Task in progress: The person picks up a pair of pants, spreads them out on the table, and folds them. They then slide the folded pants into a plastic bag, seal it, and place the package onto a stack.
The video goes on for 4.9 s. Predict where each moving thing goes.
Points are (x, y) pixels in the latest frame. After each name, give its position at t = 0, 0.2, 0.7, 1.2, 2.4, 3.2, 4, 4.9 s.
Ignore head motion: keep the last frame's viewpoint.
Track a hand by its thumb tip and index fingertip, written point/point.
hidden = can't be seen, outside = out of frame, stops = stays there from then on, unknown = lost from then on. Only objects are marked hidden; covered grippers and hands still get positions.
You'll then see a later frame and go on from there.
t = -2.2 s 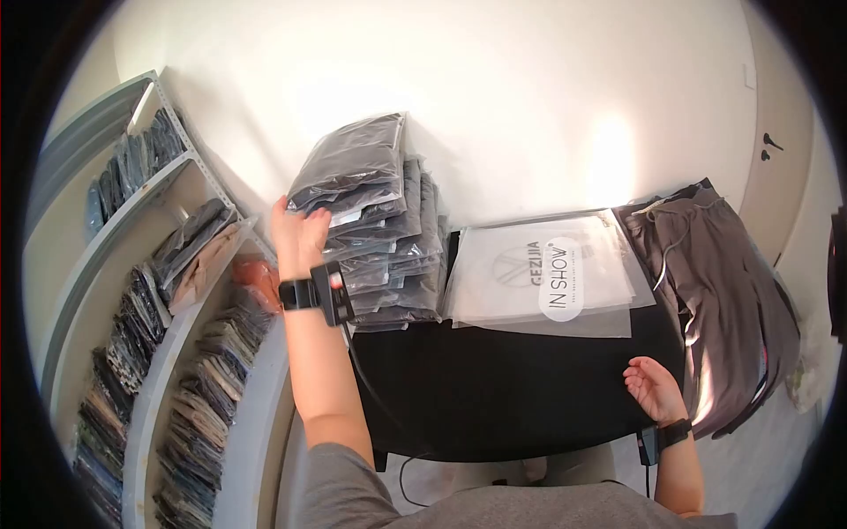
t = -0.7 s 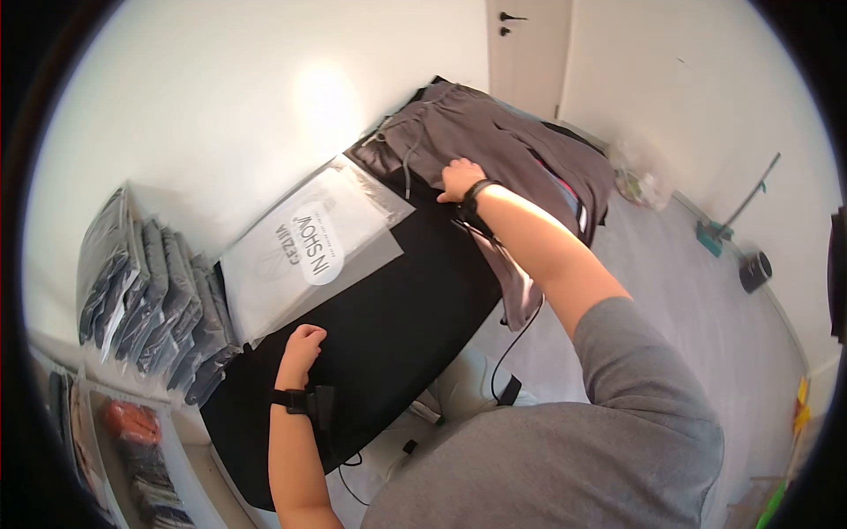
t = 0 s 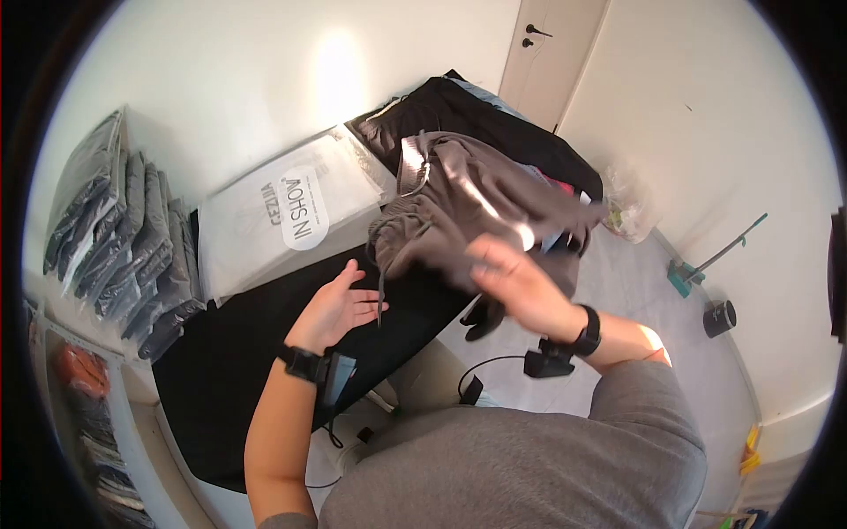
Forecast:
gray drawstring sweatpants: (479, 212) (464, 250) (436, 255) (508, 250) (617, 296) (629, 250) (633, 313) (615, 264)
left hand: (356, 266)/(370, 275) (385, 259)/(382, 269) (379, 241)/(386, 250) (437, 227)/(443, 221) (587, 169)/(577, 173) (604, 284)/(627, 217) (618, 290)/(608, 241) (612, 183)/(606, 151)
right hand: (470, 275)/(457, 265) (456, 333)/(435, 319) (421, 155)/(434, 139) (591, 108)/(585, 104) (711, 227)/(701, 225) (607, 252)/(611, 219) (647, 273)/(636, 258) (549, 325)/(552, 314)

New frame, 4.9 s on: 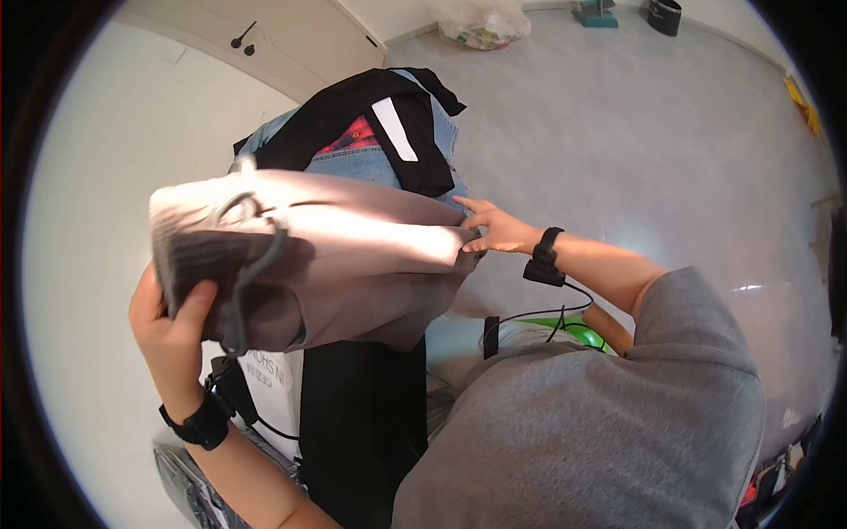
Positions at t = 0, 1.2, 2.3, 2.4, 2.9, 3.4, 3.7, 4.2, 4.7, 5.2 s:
gray drawstring sweatpants: (337, 258) (313, 455) (345, 385) (346, 384) (344, 402) (298, 437) (317, 408) (317, 441) (317, 444) (311, 437)
left hand: (209, 283)/(191, 253) outside outside outside outside outside outside (373, 494)/(351, 484) (369, 486)/(352, 477) (337, 488)/(342, 488)
right hand: (467, 251)/(463, 235) (449, 257)/(447, 246) (305, 203)/(324, 186) (299, 212)/(316, 196) (298, 224)/(310, 197) (201, 177)/(217, 167) (263, 164)/(277, 152) (343, 401)/(320, 408) (365, 423)/(344, 432) (328, 391)/(327, 386)

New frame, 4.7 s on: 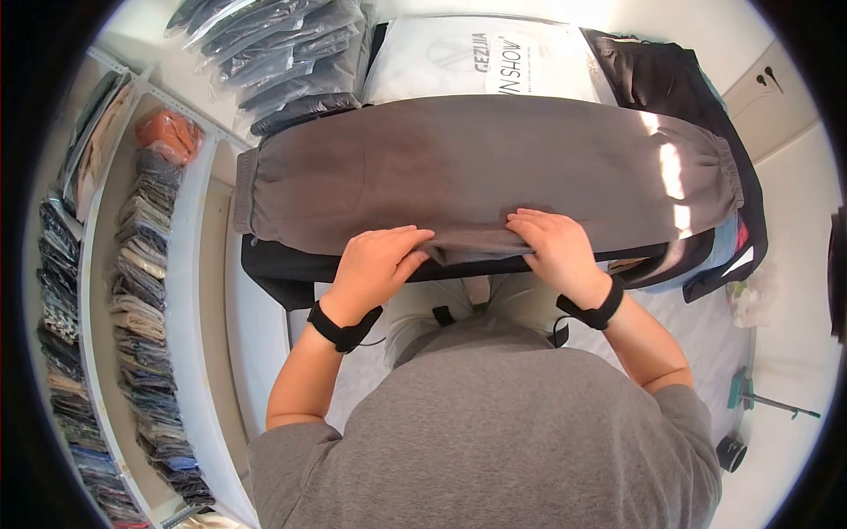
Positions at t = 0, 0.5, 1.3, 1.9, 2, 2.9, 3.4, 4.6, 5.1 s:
gray drawstring sweatpants: (476, 175) (477, 160) (457, 159) (503, 145) (514, 143) (540, 169) (537, 163) (506, 166) (510, 157)
left hand: (411, 259)/(427, 233) (382, 203)/(378, 206) (315, 209)/(304, 219) (360, 208)/(358, 186) (423, 211)/(431, 180) unknown
right hand: (525, 251)/(510, 223) (570, 204)/(565, 196) (564, 179)/(578, 189) (459, 170)/(468, 172) (464, 173)/(472, 173) (732, 190)/(733, 196) (732, 178)/(723, 177) (580, 188)/(582, 147) (625, 188)/(642, 170)

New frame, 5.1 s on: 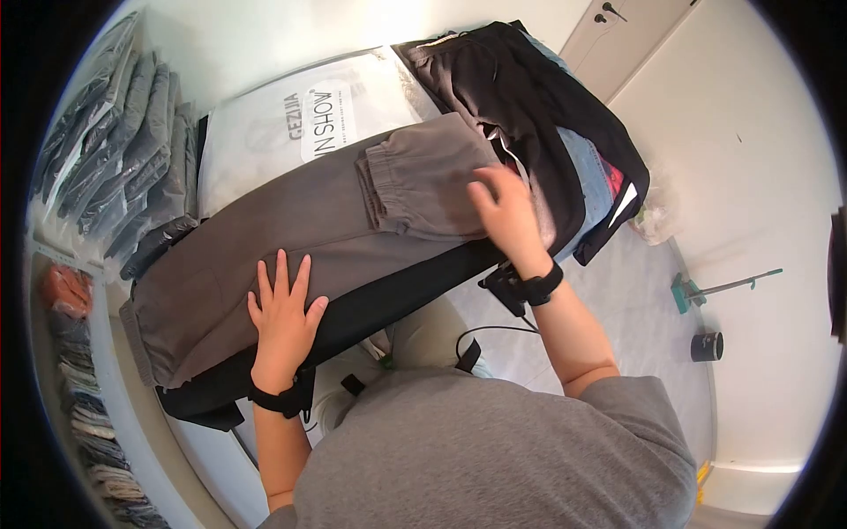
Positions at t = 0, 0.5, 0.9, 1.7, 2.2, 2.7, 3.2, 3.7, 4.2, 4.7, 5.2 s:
gray drawstring sweatpants: (337, 225) (334, 230) (312, 235) (244, 272) (244, 273) (240, 278) (240, 273) (278, 252) (276, 251) (281, 246) (398, 236)
left hand: (320, 303)/(305, 262) (320, 301)/(304, 261) (321, 301)/(302, 261) (315, 320)/(302, 306) (252, 323)/(243, 296) (154, 381)/(140, 373) (116, 352)/(119, 343) (214, 276)/(199, 239) (267, 348)/(261, 308) (216, 239)/(231, 245) (215, 224)/(226, 221)
right hand: (463, 203)/(477, 175) (500, 194)/(485, 187) (437, 206)/(438, 188) (309, 301)/(270, 285) (315, 323)/(282, 284) (281, 343)/(242, 314) (280, 344)/(243, 315) (339, 174)/(309, 201) (332, 215)/(332, 211) (310, 195)/(306, 208) (473, 213)/(446, 219)

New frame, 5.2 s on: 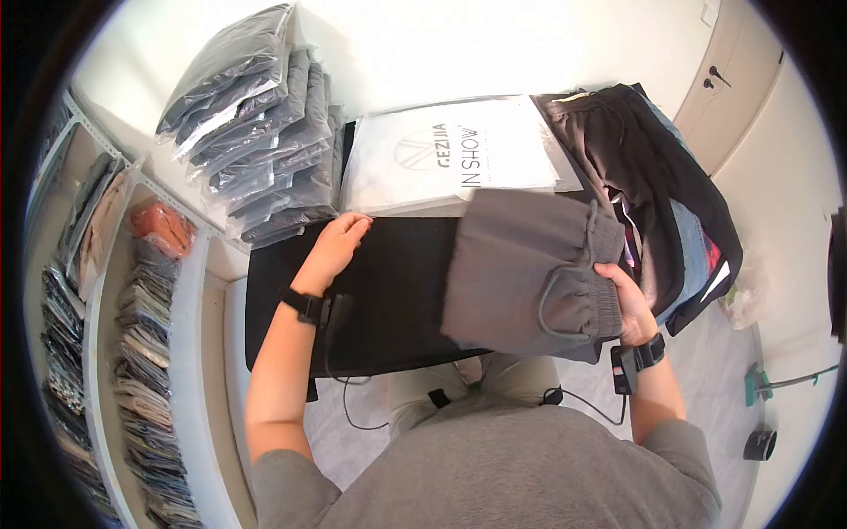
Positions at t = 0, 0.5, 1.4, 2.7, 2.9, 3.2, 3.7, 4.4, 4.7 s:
gray drawstring sweatpants: (529, 274) (531, 279) (683, 278) (509, 249) (525, 250) (522, 260) (523, 250) (460, 267) (452, 270)
translucent IN SHOW plastic bag: (453, 159) (452, 160) (477, 198) (460, 179) (434, 230) (472, 183) stops
left hand: (366, 221)/(374, 222) (373, 211)/(373, 206) (430, 244)/(423, 217) (397, 270)/(405, 260) (425, 304)/(429, 294) (424, 301)/(423, 283) (501, 302)/(476, 240) (365, 315)/(362, 293) (383, 316)/(380, 292)
right hand: (596, 267)/(572, 268) (598, 280)/(580, 276) (730, 323)/(719, 305) (567, 225)/(552, 235) (585, 216)/(571, 226) (603, 252)/(598, 253) (530, 261)/(548, 240) (473, 307)/(471, 271) (562, 262)/(534, 242)

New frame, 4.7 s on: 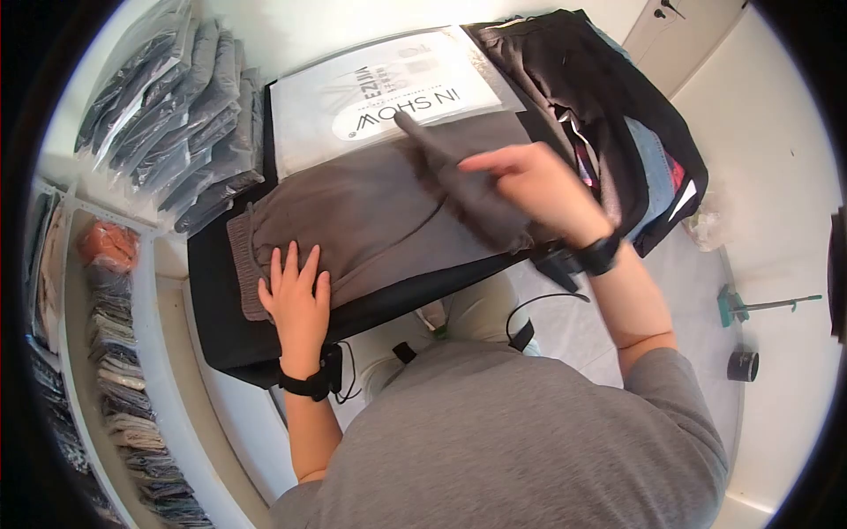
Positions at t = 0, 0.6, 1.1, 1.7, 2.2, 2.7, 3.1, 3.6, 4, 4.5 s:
gray drawstring sweatpants: (390, 212) (459, 203) (453, 195) (442, 206) (444, 196) (438, 198) (439, 202) (439, 202) (423, 206) (430, 200)
left hand: (322, 276)/(314, 250) (319, 276)/(314, 248) (465, 265)/(469, 225) (463, 270)/(463, 225) (481, 251)/(487, 203) (480, 250)/(483, 209) (479, 249)/(481, 210) (401, 259)/(400, 224) (259, 287)/(229, 290) (210, 235)/(227, 217)
right hand: (509, 183)/(473, 165) (610, 192)/(606, 158) (584, 145)/(588, 132) (473, 216)/(478, 173) (583, 100)/(566, 85) (575, 115)/(581, 107) (588, 203)/(584, 174) (482, 220)/(493, 175) (473, 229)/(467, 185) (467, 235)/(467, 192)

